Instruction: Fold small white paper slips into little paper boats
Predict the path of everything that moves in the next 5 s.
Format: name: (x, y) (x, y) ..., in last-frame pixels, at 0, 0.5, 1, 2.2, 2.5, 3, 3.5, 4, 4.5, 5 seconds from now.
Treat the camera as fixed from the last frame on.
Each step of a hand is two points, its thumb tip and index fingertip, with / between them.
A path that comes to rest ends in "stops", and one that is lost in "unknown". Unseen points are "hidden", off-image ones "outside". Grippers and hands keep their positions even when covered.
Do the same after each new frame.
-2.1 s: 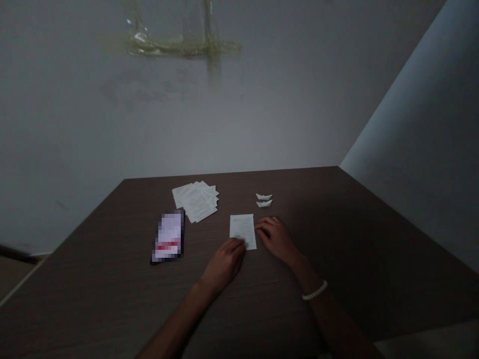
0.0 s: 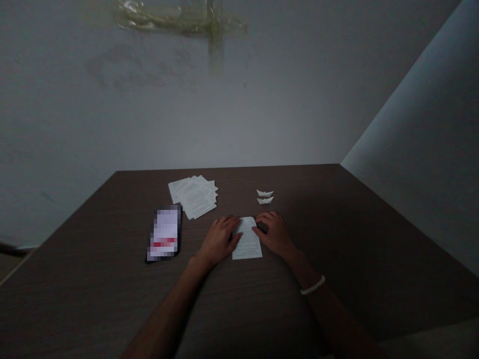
white printed paper slip: (246, 236) (249, 238) (247, 234) (246, 237) (246, 237) (243, 230) stops
left hand: (240, 234)/(243, 221) (238, 231)/(239, 216) (233, 225)/(232, 214) (236, 227)/(237, 227) (235, 227)/(237, 228) (232, 224)/(233, 224) stops
right hand: (254, 228)/(254, 225) (256, 224)/(255, 225) (256, 222)/(256, 223) (261, 219)/(260, 223) (260, 221)/(261, 224) (257, 223)/(256, 221) stops

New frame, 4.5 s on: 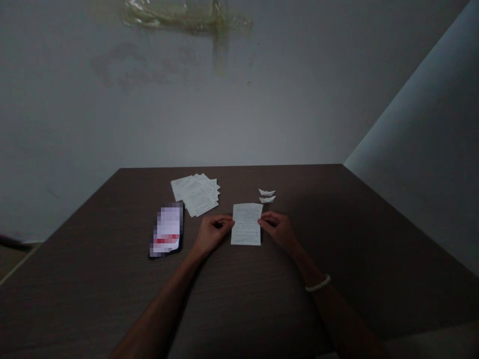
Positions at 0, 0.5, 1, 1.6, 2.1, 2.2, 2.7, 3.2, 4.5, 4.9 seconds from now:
white printed paper slip: (246, 224) (245, 226) (246, 229) (246, 237) (245, 245) (245, 243) (252, 227) stops
left hand: (235, 222)/(235, 222) (234, 223)/(234, 222) (232, 223)/(235, 221) (235, 225)/(241, 227) (238, 228)/(242, 231) (238, 226)/(242, 225) (239, 221)/(241, 224) (244, 226)/(241, 217) stops
right hand: (258, 222)/(259, 220) (257, 223)/(258, 223) (258, 224)/(255, 221) (259, 221)/(252, 222) (248, 242)/(244, 228) (248, 242)/(244, 227) (255, 224)/(255, 213) stops

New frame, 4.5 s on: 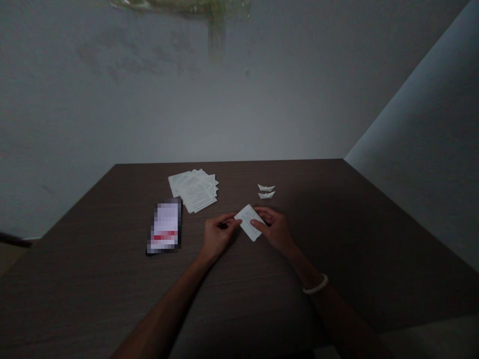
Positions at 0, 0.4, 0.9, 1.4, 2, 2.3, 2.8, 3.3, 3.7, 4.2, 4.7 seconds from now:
white printed paper slip: (250, 222) (250, 222) (250, 223) (254, 235) (253, 233) (254, 230) (253, 231) (253, 231) (253, 232) (250, 233) (250, 234)
left hand: (242, 221)/(239, 215) (241, 220)/(240, 215) (241, 221)/(241, 216) (245, 228)/(245, 223) (244, 224)/(241, 220) (246, 224)/(245, 223) stops

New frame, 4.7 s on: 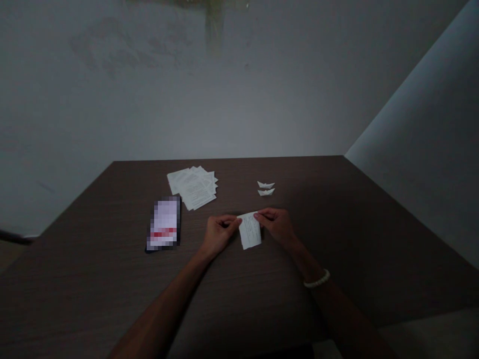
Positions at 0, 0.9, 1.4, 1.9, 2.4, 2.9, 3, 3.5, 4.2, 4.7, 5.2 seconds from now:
white printed paper slip: (249, 230) (249, 232) (250, 230) (251, 228) (251, 228) (250, 229) (250, 229) (245, 220) (249, 221) (249, 226) (249, 233)
left hand: (243, 220)/(243, 223) (241, 219)/(241, 221) (242, 220)/(240, 216) (242, 220)/(241, 213) (243, 220)/(242, 217) (243, 221)/(242, 215) (244, 221)/(242, 213) (238, 216)/(236, 210) (233, 212)/(234, 209) (237, 222)/(238, 223) (234, 225)/(238, 227)
right hand: (255, 216)/(253, 216) (253, 219)/(253, 216) (255, 216)/(256, 212) (257, 214)/(257, 211) (256, 213)/(256, 210) (256, 214)/(254, 211) (256, 214)/(254, 211) (251, 228)/(251, 204) (258, 215)/(255, 218) (255, 219)/(258, 222) (263, 224)/(255, 226)

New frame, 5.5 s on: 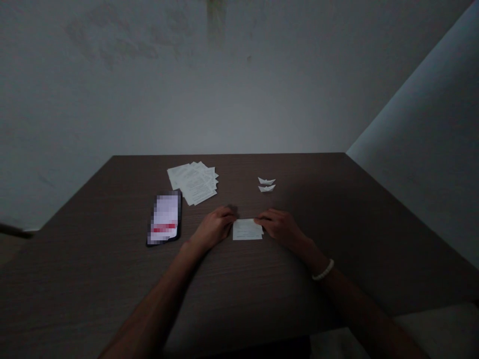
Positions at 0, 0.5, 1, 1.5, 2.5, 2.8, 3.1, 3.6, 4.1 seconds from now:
left hand: (231, 223)/(239, 223) (242, 247)/(248, 229) (243, 245)/(248, 230) (243, 245)/(248, 237) (242, 246)/(246, 244) (240, 241)/(247, 243) (235, 235)/(242, 237) (238, 237)/(240, 237) (239, 238)/(242, 236)
right hand: (262, 223)/(254, 222) (262, 223)/(254, 223) (265, 226)/(255, 225) (263, 225)/(258, 224) (266, 222)/(257, 219) (255, 233)/(250, 226) stops

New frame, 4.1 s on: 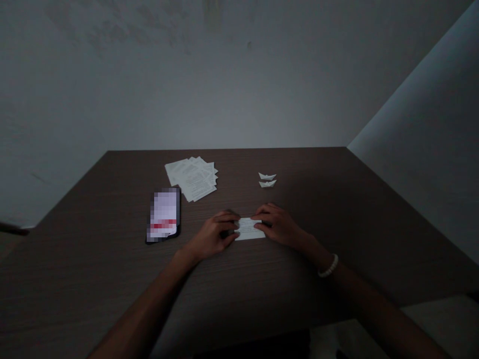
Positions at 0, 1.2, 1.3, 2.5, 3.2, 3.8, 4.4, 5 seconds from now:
left hand: (239, 235)/(242, 233) (239, 237)/(243, 231) (239, 237)/(243, 229) (238, 220)/(236, 211) stops
right hand: (256, 225)/(250, 220) (254, 221)/(250, 218) (253, 223)/(251, 219) (247, 218)/(248, 214) stops

